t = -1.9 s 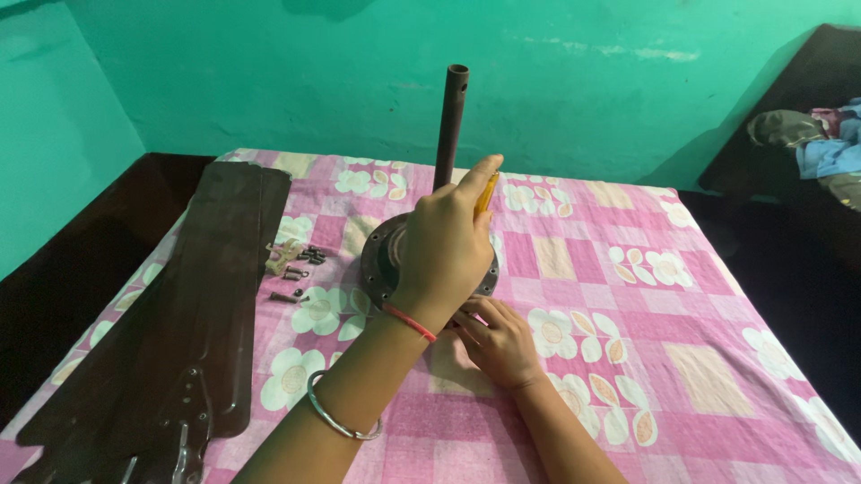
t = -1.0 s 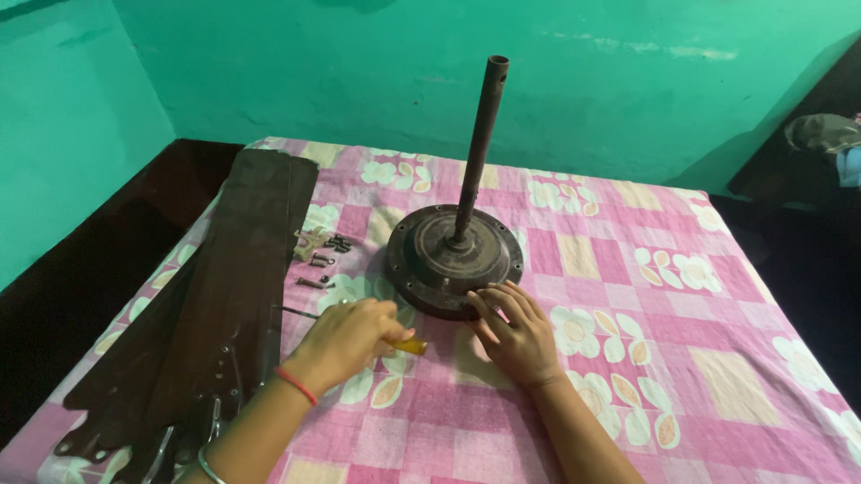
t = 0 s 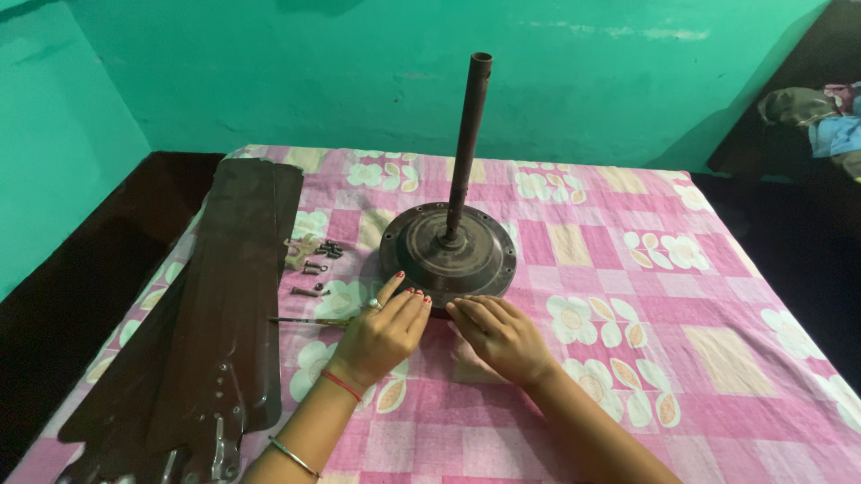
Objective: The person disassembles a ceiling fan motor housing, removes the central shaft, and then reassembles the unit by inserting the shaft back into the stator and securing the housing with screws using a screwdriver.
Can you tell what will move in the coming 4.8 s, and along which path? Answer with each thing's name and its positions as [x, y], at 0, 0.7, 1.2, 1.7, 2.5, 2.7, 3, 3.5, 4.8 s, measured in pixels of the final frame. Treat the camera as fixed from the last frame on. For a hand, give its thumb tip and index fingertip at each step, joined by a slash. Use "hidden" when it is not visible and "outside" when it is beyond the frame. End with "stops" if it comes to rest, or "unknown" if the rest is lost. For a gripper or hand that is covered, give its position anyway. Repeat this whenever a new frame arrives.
left hand: [417, 314]/[424, 300] [407, 312]/[418, 290] [426, 321]/[433, 301] [390, 306]/[401, 286] [415, 323]/[426, 301] [415, 319]/[429, 300] [393, 306]/[403, 286] [413, 316]/[422, 295] [413, 321]/[416, 298]
right hand: [456, 325]/[449, 303] [454, 323]/[443, 297] [470, 332]/[458, 302] [448, 321]/[436, 298] [470, 326]/[463, 301] [479, 320]/[473, 299] [452, 326]/[440, 298] [472, 322]/[466, 299] [483, 317]/[480, 293]

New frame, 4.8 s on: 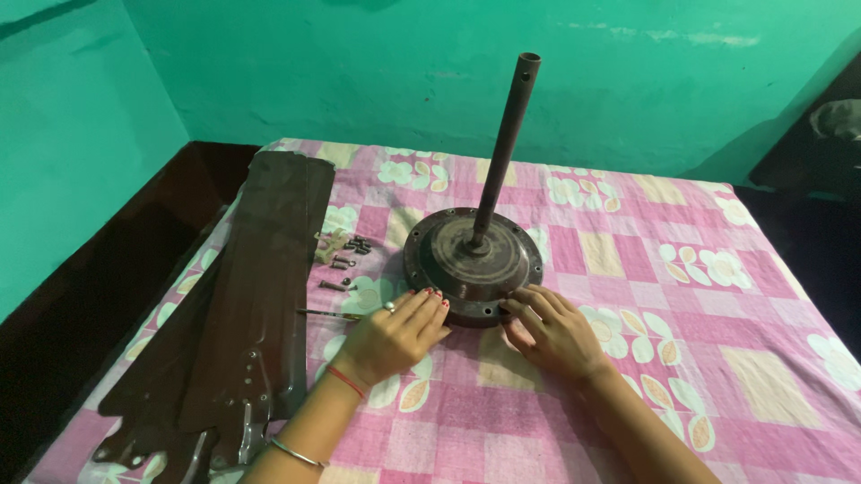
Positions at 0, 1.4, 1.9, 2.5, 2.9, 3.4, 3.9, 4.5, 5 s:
small dark screw: [338, 266] [338, 266] [338, 266] [338, 266] [338, 266] hidden hidden [352, 252] [481, 295]
left hand: [437, 324]/[442, 302] [481, 312]/[481, 303] [482, 320]/[486, 307] [483, 323]/[489, 311] [472, 309]/[474, 293] [332, 263]/[330, 257] [339, 267]/[333, 265] [351, 255]/[345, 247] [477, 300]/[478, 289]
right hand: [507, 325]/[506, 300] [500, 330]/[510, 293] [500, 330]/[509, 295] [499, 331]/[509, 295] [499, 330]/[509, 296] [501, 330]/[517, 283] stops

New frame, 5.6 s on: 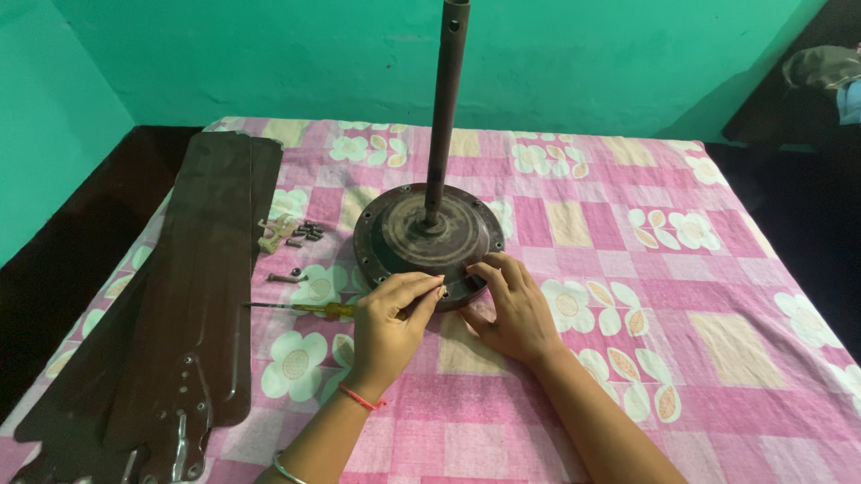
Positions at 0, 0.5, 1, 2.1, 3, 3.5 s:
yellow-handled screwdriver: [327, 309] [327, 309] [327, 309] [327, 309] [353, 221] [413, 206]
left hand: [437, 291]/[437, 276] [444, 292]/[446, 277] [443, 293]/[446, 280] [379, 264]/[381, 254] [345, 275]/[346, 254] [427, 225]/[386, 161]
right hand: [464, 311]/[473, 266] [463, 309]/[474, 266] [464, 310]/[473, 266] [459, 314]/[473, 268] [458, 304]/[463, 279] [453, 304]/[454, 285]

